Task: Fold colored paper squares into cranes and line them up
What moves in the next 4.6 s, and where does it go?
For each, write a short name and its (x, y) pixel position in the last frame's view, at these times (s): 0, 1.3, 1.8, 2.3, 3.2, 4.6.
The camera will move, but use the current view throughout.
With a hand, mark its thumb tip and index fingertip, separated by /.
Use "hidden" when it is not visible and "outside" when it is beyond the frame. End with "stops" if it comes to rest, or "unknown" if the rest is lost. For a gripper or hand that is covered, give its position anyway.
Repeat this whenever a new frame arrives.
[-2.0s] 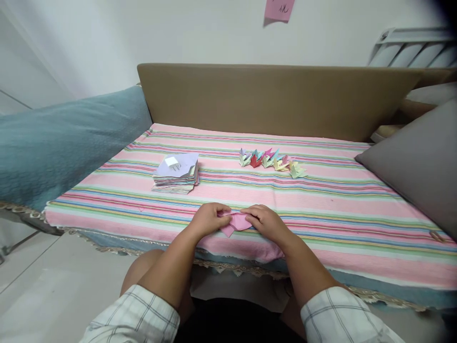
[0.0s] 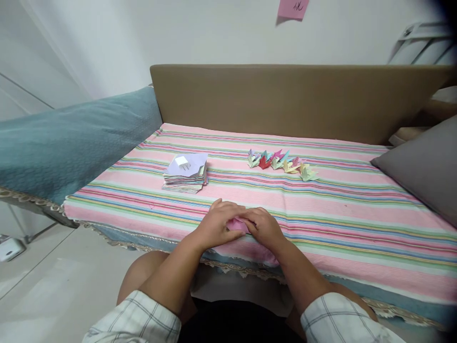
left hand: (240, 230)/(246, 213) (234, 228)/(240, 226) (238, 229)/(238, 227) (233, 224)/(231, 226) (231, 224)/(225, 223) (226, 220)/(228, 218)

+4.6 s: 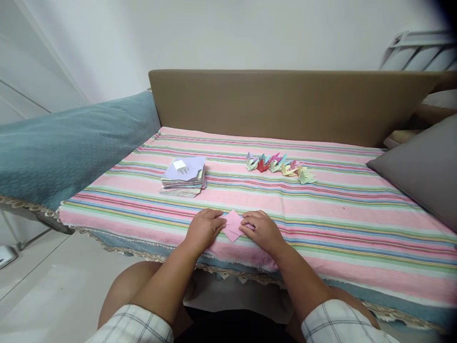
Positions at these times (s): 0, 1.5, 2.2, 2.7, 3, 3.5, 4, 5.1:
pink folded origami paper: (233, 225) (238, 222) (239, 223) stops
left hand: (225, 224)/(227, 222) (240, 252)/(243, 234) (240, 252)/(243, 235) (239, 252)/(244, 234) (240, 251)/(245, 233) (240, 251)/(247, 232) (241, 251)/(247, 232) (243, 253)/(252, 229)
right hand: (241, 227)/(240, 226) (243, 220)/(244, 222) (246, 217)/(246, 221) (254, 234)/(247, 230) (259, 227)/(251, 229) (262, 227)/(252, 230) (269, 222)/(263, 226) (258, 220)/(266, 233)

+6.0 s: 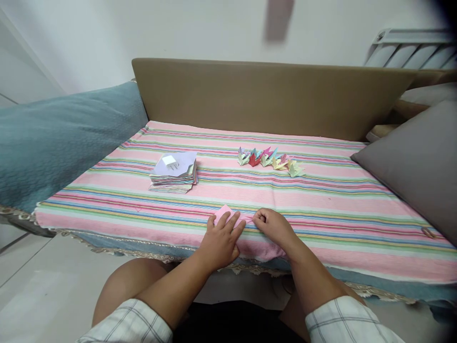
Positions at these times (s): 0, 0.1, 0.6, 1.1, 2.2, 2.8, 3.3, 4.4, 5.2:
pink folded origami paper: (233, 215) (234, 215) (234, 215) (234, 216) (234, 215) (234, 217) (235, 218) (229, 219) (225, 221)
left hand: (237, 246)/(246, 222) (237, 246)/(246, 222) (237, 246)/(247, 223) (237, 246)/(246, 222) (236, 246)/(245, 223) (231, 248)/(239, 225) (230, 248)/(237, 229) (226, 246)/(236, 227) (204, 230)/(205, 220)
right hand: (256, 219)/(257, 224) (256, 219)/(257, 224) (252, 220)/(252, 220) (257, 226)/(243, 216) (253, 226)/(246, 214) (237, 254)/(236, 223) (250, 241)/(249, 222) (225, 245)/(231, 216) (224, 245)/(230, 217)

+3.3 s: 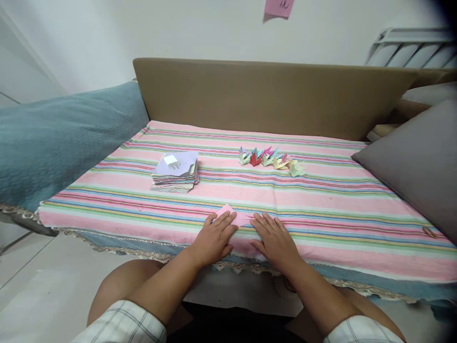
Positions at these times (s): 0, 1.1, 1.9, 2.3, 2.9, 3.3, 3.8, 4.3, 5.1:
pink folded origami paper: (236, 217) (230, 219) (226, 220) (230, 219) (230, 220) (232, 220) (234, 219) (236, 218) (237, 218)
left hand: (231, 247)/(238, 228) (227, 245)/(236, 226) (206, 229)/(206, 219) (226, 223)/(233, 212) (226, 222)/(233, 212) (226, 224)/(233, 212) (227, 224)/(233, 212) (227, 224)/(236, 220) (227, 224)/(235, 224)
right hand: (251, 240)/(250, 221) (226, 244)/(232, 215) (225, 244)/(231, 216) (227, 241)/(232, 216) (226, 239)/(230, 216) (228, 240)/(235, 214) (232, 252)/(230, 225) (239, 251)/(236, 225) (250, 236)/(253, 222)

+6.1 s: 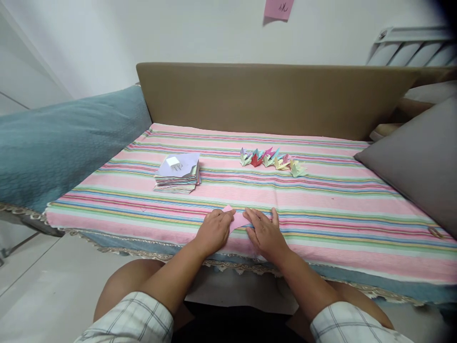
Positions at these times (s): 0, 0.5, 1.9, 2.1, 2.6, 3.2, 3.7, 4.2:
left hand: (229, 224)/(236, 215) (229, 223)/(237, 214) (225, 233)/(227, 215) (222, 236)/(221, 214) (232, 248)/(237, 229) (227, 246)/(236, 230) stops
right hand: (248, 227)/(245, 208) (266, 222)/(259, 209) (239, 233)/(235, 220) (239, 233)/(235, 220) (238, 227)/(234, 220) (247, 221)/(240, 218) (260, 221)/(251, 210) (226, 240)/(228, 215)

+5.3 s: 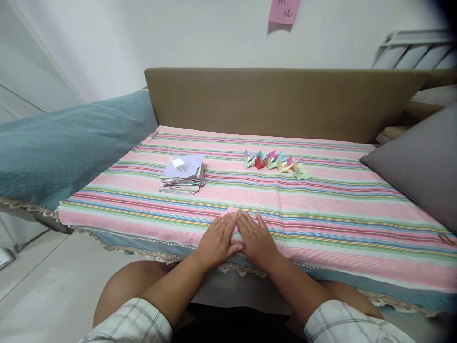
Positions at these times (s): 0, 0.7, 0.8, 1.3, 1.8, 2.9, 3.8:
left hand: (242, 249)/(237, 218) (243, 254)/(245, 226) (242, 255)/(245, 227) (237, 253)/(246, 225) (233, 252)/(242, 227) (236, 243)/(240, 224) (240, 215)/(242, 210)
right hand: (236, 238)/(234, 218) (255, 234)/(266, 214) (251, 232)/(262, 209) (231, 235)/(235, 209) (237, 243)/(241, 216) (244, 239)/(244, 217) (250, 215)/(251, 207)

